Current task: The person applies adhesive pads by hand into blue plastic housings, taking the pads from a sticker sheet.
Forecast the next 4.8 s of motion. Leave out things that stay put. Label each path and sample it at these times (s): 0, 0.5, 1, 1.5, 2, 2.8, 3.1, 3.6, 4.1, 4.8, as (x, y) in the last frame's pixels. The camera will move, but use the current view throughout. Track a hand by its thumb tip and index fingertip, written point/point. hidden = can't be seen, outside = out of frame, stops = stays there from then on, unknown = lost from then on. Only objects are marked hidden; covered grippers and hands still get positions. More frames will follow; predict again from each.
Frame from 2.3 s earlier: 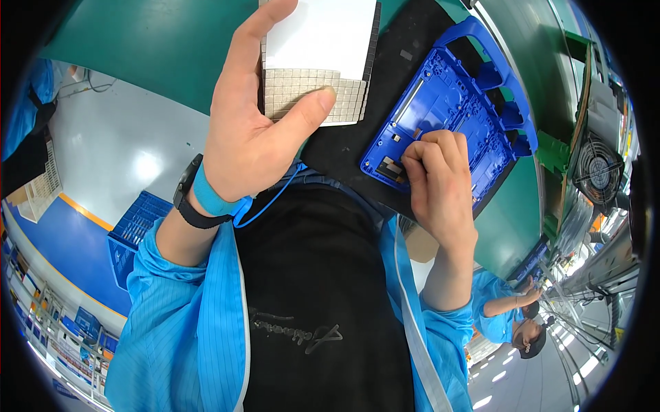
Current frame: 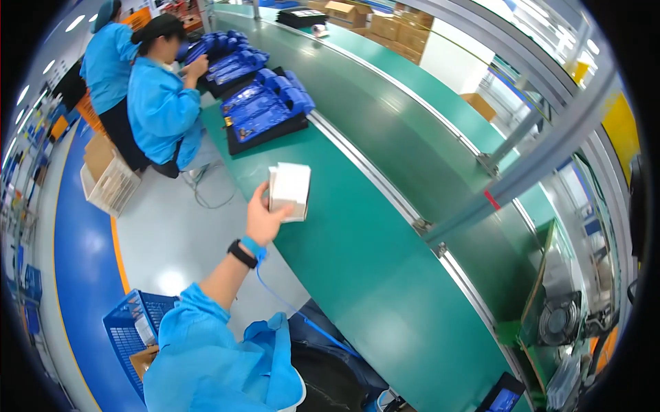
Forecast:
stack of adhesive pad sheets: (290, 192) (248, 139) (269, 137) (284, 245) (330, 342) (411, 306) (413, 297) (383, 314) (386, 304) (401, 338)
black tray with three blue housings: (260, 107) (269, 113) (283, 110) (307, 202) (387, 318) (414, 342) (409, 340) (413, 339) stops
black tray with three blue housings: (273, 126) (287, 133) (305, 130) (336, 195) (428, 268) (461, 291) (461, 291) (461, 291) (461, 291) hidden
left hand: (288, 206)/(273, 181) (246, 138)/(247, 140) (265, 136)/(269, 137) (277, 249)/(285, 244) (316, 348)/(333, 332) (404, 310)/(406, 290) (405, 301)/(406, 281) (374, 313)/(380, 304) (377, 308)/(384, 295) (384, 352)/(396, 333)
right hand: outside (490, 390)/(495, 393) (447, 331)/(452, 328) (345, 241)/(331, 240) (426, 346)/(421, 338) (415, 376)/(443, 373) (425, 374)/(448, 368) (414, 376)/(441, 371) (423, 380)/(444, 375) (390, 355)/(397, 351)

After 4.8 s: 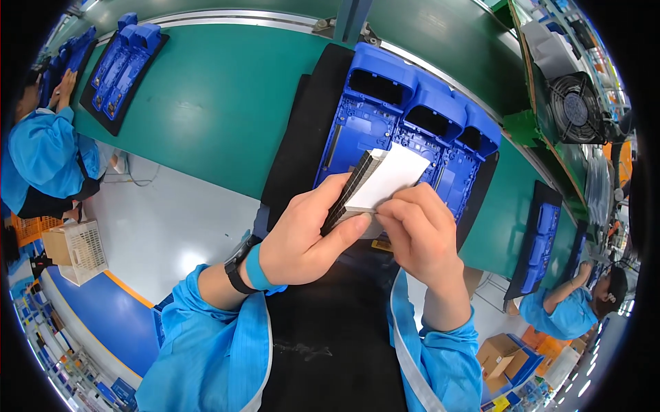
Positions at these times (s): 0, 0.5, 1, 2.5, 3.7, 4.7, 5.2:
stack of adhesive pad sheets: (379, 185) (345, 142) (311, 132) (311, 143) (377, 180) (316, 140) (315, 142)
left hand: (364, 219)/(368, 182) (331, 176)/(314, 129) (291, 162)/(273, 124) (287, 159)/(275, 120) (359, 217)/(356, 163) (301, 143)/(255, 111) (313, 134)/(260, 104)
right hand: (379, 215)/(385, 208) (436, 219)/(443, 218) (446, 221)/(445, 216) (450, 233)/(451, 227) (374, 213)/(379, 205) (406, 209)/(401, 202) (410, 208)/(407, 203)

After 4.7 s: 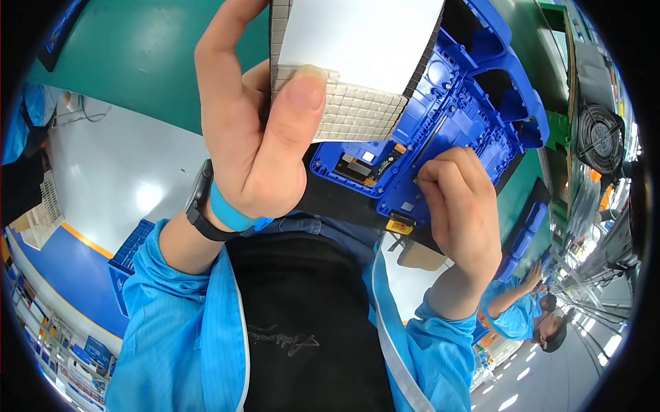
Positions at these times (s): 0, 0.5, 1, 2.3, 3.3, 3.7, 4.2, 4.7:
stack of adhesive pad sheets: (351, 62) (358, 65) (355, 76) (399, 63) (297, 17) (308, 21) (317, 23) (319, 24)
left hand: (331, 59)/(243, 2) (373, 48)/outside (381, 50)/outside (342, 123)/(351, 22) (275, 85)/outside (281, 80)/outside (287, 76)/outside (293, 76)/outside
right hand: (428, 181)/(428, 173) (431, 180)/(433, 175) (435, 198)/(437, 195) (378, 125)/(388, 116) (385, 131)/(388, 127) (388, 129)/(390, 125) (385, 127)/(386, 123) (393, 145)/(397, 138)

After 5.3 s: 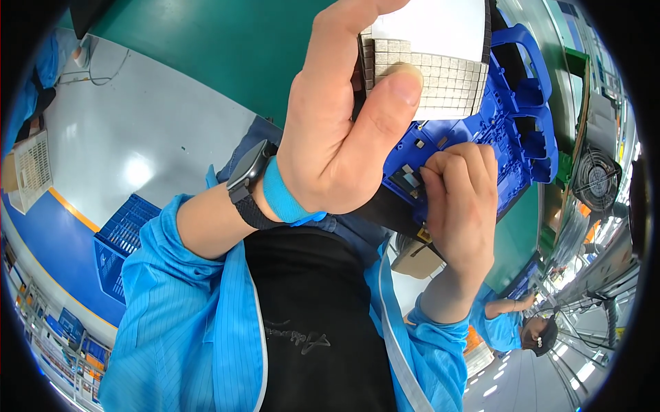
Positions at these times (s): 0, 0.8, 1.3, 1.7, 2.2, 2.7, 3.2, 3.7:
stack of adhesive pad sheets: (431, 48) (456, 79) (523, 210) (485, 271) (490, 244) (491, 102) (507, 138) (495, 129)
black tray with three blue housings: (464, 136) (439, 145) (451, 184) (476, 239) (497, 243) (513, 247) stops
left hand: (396, 89)/(389, 14) (393, 127)/(435, 29) (494, 293)/(549, 131) (476, 270)/(492, 250) (471, 254)/(493, 230) (456, 137)/(491, 83) (449, 163)/(507, 138) (446, 166)/(497, 122)
right hand: (426, 173)/(432, 167) (486, 216)/(497, 208) (508, 261)/(515, 248) (498, 257)/(505, 253) (438, 283)/(453, 279) (500, 290)/(505, 286) (478, 161)/(495, 161) (464, 163)/(480, 165)

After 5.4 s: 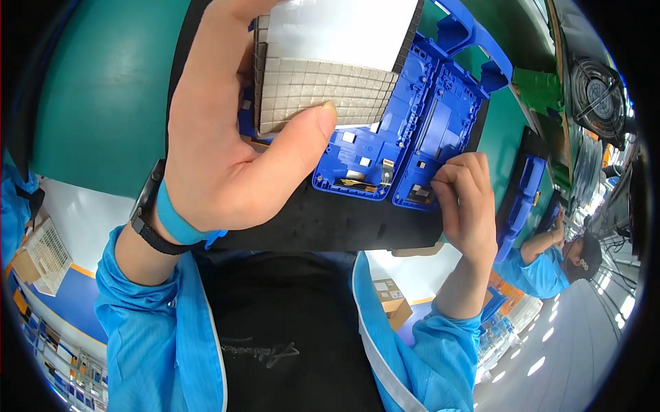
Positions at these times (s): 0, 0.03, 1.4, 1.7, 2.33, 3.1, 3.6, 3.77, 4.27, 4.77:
stack of adhesive pad sheets: (332, 57) (333, 57) (392, 55) (396, 31) hidden hidden (337, 19) (352, 24) hidden hidden
left hand: (314, 112)/outside (315, 110)/outside (326, 145)/(375, 31) (331, 144)/(388, 37) unknown
right hand: (439, 181)/(443, 178) (438, 181)/(442, 178) (375, 122)/(389, 103) (352, 112)/(355, 97) (389, 140)/(390, 135) (369, 139)/(371, 132) (430, 108)/(441, 97) (418, 108)/(422, 96) (407, 155)/(409, 154) (388, 164)/(389, 158)

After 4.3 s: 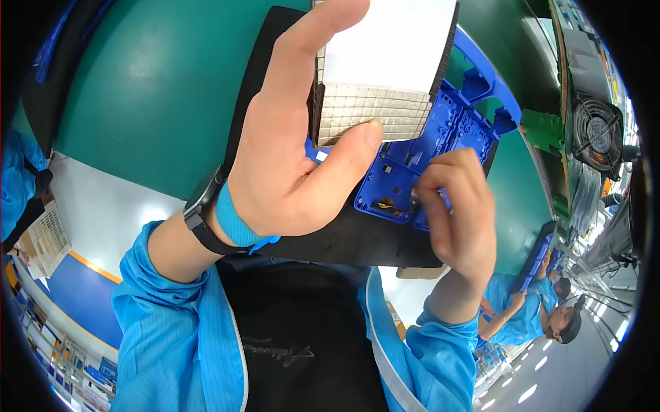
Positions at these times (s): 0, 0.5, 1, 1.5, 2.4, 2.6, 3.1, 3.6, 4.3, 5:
stack of adhesive pad sheets: hidden hidden hidden (415, 78) outside (231, 3) (264, 8) hidden hidden (242, 23)
right hand: (430, 185)/(434, 184) (411, 191)/(414, 187) (411, 189)/(416, 181) (435, 145)/(448, 137) (434, 152)/(436, 151) (367, 136)/(367, 132) (341, 128)/(342, 121) (338, 129)/(337, 117) (346, 134)/(349, 126) (351, 159)/(351, 151)

